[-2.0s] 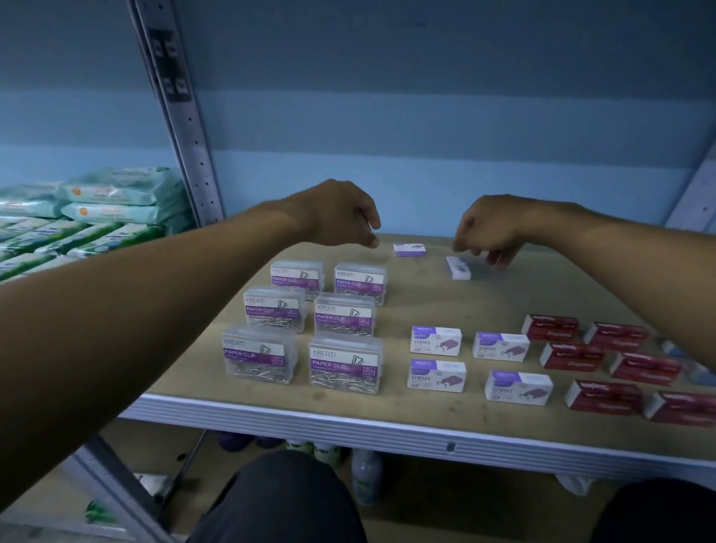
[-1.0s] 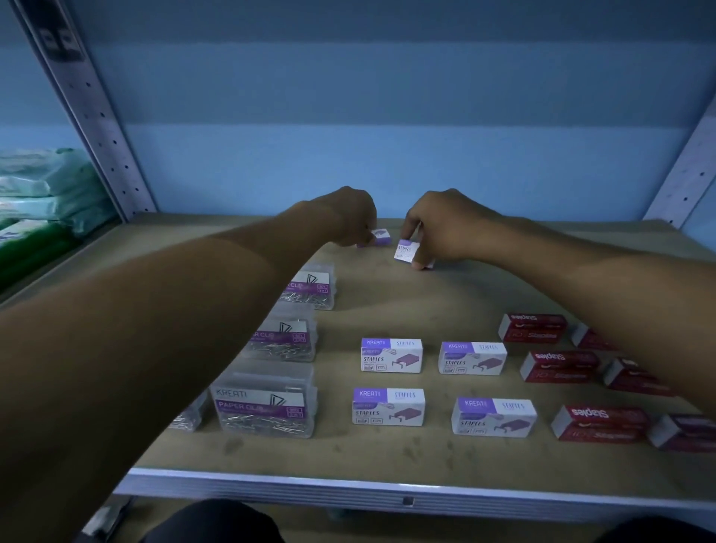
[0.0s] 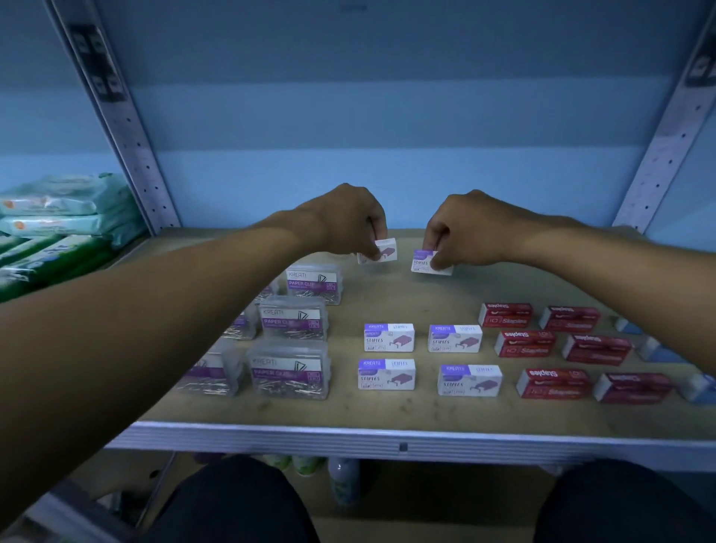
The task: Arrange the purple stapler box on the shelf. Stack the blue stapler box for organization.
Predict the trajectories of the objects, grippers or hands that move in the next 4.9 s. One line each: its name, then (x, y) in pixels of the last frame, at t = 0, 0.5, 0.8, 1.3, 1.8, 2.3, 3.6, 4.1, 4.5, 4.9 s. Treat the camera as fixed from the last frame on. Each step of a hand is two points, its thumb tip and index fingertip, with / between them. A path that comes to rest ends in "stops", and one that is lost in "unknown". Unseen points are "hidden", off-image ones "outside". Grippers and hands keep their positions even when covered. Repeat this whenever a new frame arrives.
purple and white staple box: (378, 251) (387, 300) (389, 310) (381, 308) stops
purple and white staple box: (431, 263) (441, 301) (440, 312) stops
blue staple box: (699, 389) (699, 389) (699, 389) (699, 389) (699, 389) (699, 389) outside stops
blue staple box: (660, 350) (660, 350) (660, 350) (660, 350) (660, 350) (660, 350) (660, 350) (660, 350) (665, 346) (698, 346)
left hand: (379, 252)/(379, 239) (388, 303)/(390, 287) (387, 313)/(391, 296) (412, 299)/(421, 285) (591, 326)/(601, 303) outside outside (696, 340)/(712, 328) (683, 337)/(710, 329) outside
right hand: (434, 261)/(427, 253) (443, 301)/(438, 289) (444, 313)/(440, 300) (465, 282)/(455, 276) (626, 316)/(618, 298) outside outside outside outside outside

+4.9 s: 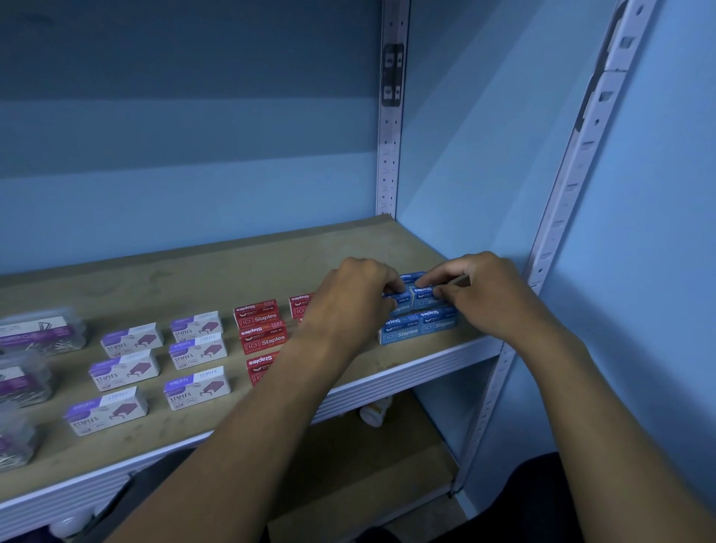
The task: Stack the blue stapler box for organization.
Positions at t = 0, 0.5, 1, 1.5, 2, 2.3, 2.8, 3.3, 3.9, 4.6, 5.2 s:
blue staple box: (397, 301) (401, 306) (402, 318) stops
blue staple box: (428, 296) (432, 302) (434, 310) stops
blue staple box: (377, 286) (377, 286) (377, 286) (377, 286) (377, 286) (378, 289) (387, 285) (394, 294) (397, 305) (399, 308) (393, 309)
blue staple box: (412, 279) (412, 279) (412, 279) (412, 279) (412, 279) (409, 284) (415, 282) (425, 290) (428, 301) stops
left hand: (391, 296)/(404, 282) (395, 304)/(407, 288) (399, 304)/(411, 304) (411, 328)/(407, 302) (373, 281)/(386, 261) (366, 283)/(385, 270) (372, 277)/(396, 268) (383, 287)/(405, 278) (384, 302)/(404, 281) (415, 337)/(409, 285) (412, 317)/(399, 271)
right hand: (437, 288)/(418, 283) (435, 294)/(417, 290) (436, 296)/(417, 300) (437, 321)/(414, 301) (423, 271)/(408, 260) (418, 276)/(405, 271) (431, 274)/(412, 270) (440, 279)/(421, 276) (441, 291)/(422, 291) (437, 322)/(413, 296) (438, 301)/(413, 265)

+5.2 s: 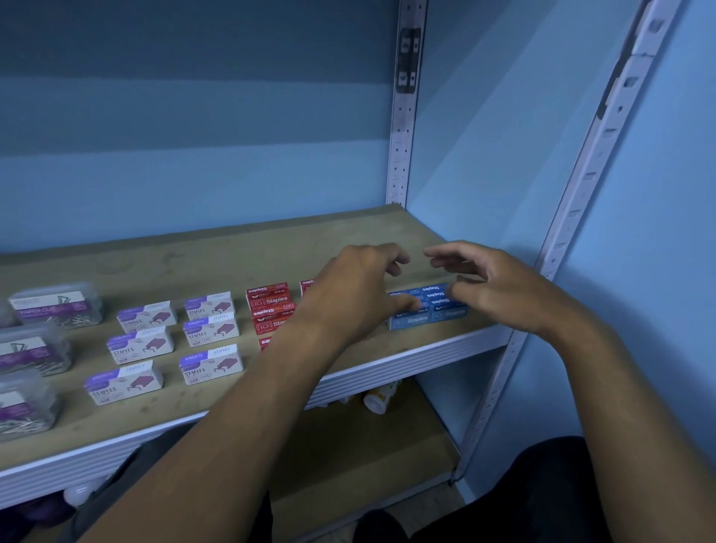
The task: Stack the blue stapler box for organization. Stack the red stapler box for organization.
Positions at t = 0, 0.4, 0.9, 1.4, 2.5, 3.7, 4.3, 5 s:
red staple box: (274, 348) (274, 348) (274, 348) (274, 348) (274, 348) (290, 348) stops
red staple box: (273, 319) (273, 319) (273, 319) (278, 317) (285, 325) (295, 331) stops
red staple box: hidden (330, 309) (330, 309) (328, 309) (339, 317) stops
left hand: (421, 303)/(409, 257) (319, 273)/(321, 264) (287, 304)/(288, 290) (278, 312)/(295, 296) (284, 314)/(307, 302) (304, 337)/(306, 316) (308, 285)/(295, 276) (273, 290)/(274, 273)
right hand: (448, 289)/(424, 252) (398, 275)/(367, 252) (342, 287)/(322, 277) (328, 302)/(317, 293) (338, 308)/(325, 305) (334, 339)/(318, 320) (323, 311)/(316, 289) (316, 282)/(300, 262)

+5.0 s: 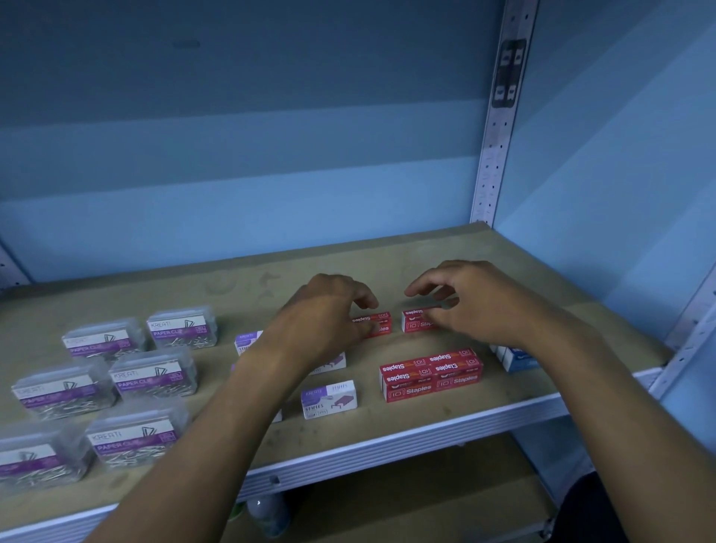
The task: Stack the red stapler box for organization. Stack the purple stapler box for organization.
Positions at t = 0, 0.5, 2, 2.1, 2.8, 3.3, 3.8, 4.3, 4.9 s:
red staple box: (374, 325) (376, 324) (406, 351) (406, 353) (403, 356) (403, 355) (397, 358) hidden hidden
red staple box: (421, 319) (420, 319) (442, 346) (443, 346) (445, 349) (444, 349) (438, 351) hidden hidden
left hand: (379, 321)/(377, 302) (378, 318)/(383, 310) (413, 348)/(418, 336) (412, 350)/(418, 340) (432, 390)/(422, 341) (425, 378)/(426, 340) (406, 369)/(402, 333) (287, 342)/(291, 319) (257, 369)/(266, 347)
right hand: (421, 313)/(404, 292) (426, 312)/(404, 308) (434, 340)/(420, 330) (433, 341)/(420, 332) (437, 382)/(412, 335) (437, 383)/(414, 342) (406, 375)/(384, 327) (328, 340)/(308, 314) (310, 356)/(290, 345)

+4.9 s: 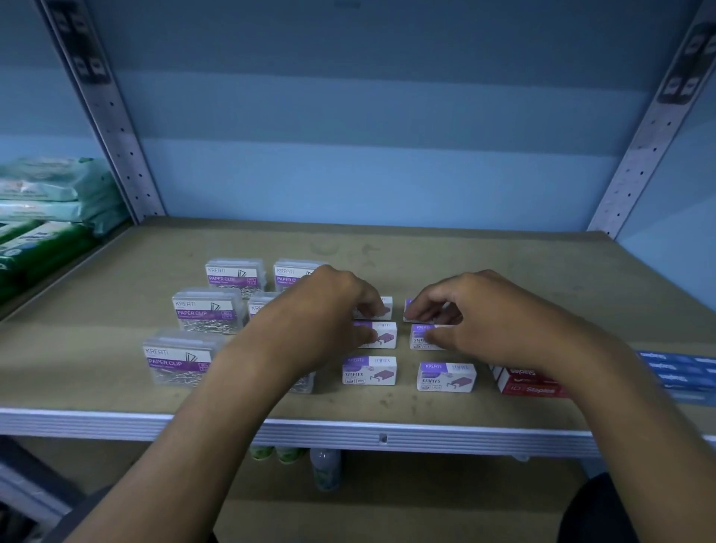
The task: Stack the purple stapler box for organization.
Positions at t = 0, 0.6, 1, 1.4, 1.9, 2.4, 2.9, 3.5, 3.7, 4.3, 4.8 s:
purple and white staple box: (375, 335) (382, 336) (387, 344) (384, 352) (382, 355) (380, 355) (391, 359) stops
purple and white staple box: (432, 337) (439, 337) (444, 346) (446, 355) (444, 358) (444, 357) (437, 360) stops
purple and white staple box: (369, 371) (369, 371) (369, 371) (369, 371) (369, 371) (378, 372) (389, 376) (383, 376) stops
left hand: (374, 331)/(383, 313) (386, 330)/(395, 321) (387, 335)/(401, 325) (381, 338)/(397, 333) (389, 337)/(399, 336) (384, 373)/(398, 346) (401, 380)/(410, 354) (400, 323)/(401, 298) (391, 309)/(395, 274) (365, 300)/(386, 297) (377, 307)/(399, 307)
right hand: (425, 331)/(405, 316) (434, 334)/(419, 323) (438, 339)/(421, 327) (443, 348)/(420, 342) (431, 351)/(420, 346) (438, 382)/(422, 355) (430, 383)/(414, 358) (429, 326)/(412, 303) (428, 316)/(413, 275) (434, 308)/(414, 299) (434, 311)/(413, 306)

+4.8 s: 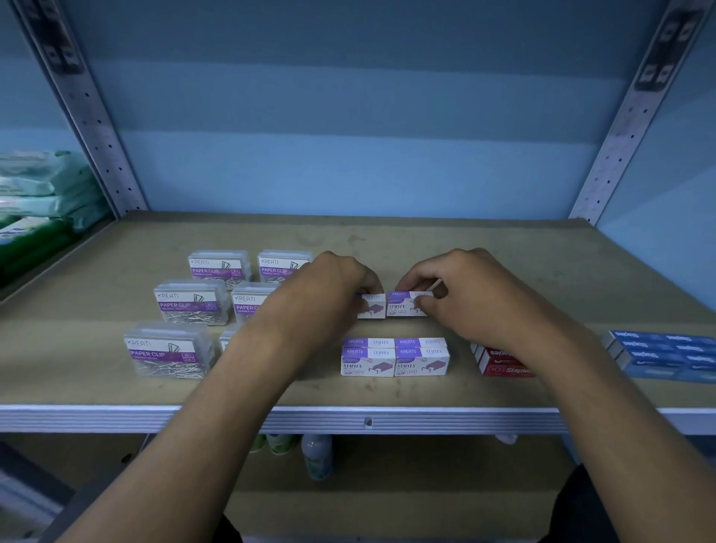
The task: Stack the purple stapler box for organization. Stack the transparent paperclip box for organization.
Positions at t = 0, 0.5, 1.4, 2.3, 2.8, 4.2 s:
purple and white staple box: (369, 306) (375, 325) (380, 336) (374, 333) (371, 334) hidden
purple and white staple box: (409, 303) (418, 323) (419, 335) (418, 333) hidden hidden
left hand: (362, 294)/(383, 295) (367, 310)/(390, 308) (384, 319)/(391, 322) (386, 366)/(396, 331) (300, 299)/(303, 272) (189, 301)/(207, 276)
right hand: (418, 298)/(398, 293) (422, 314)/(401, 311) (421, 319)/(397, 322) (401, 370)/(391, 334) (354, 303)/(338, 266) (273, 295)/(241, 281)

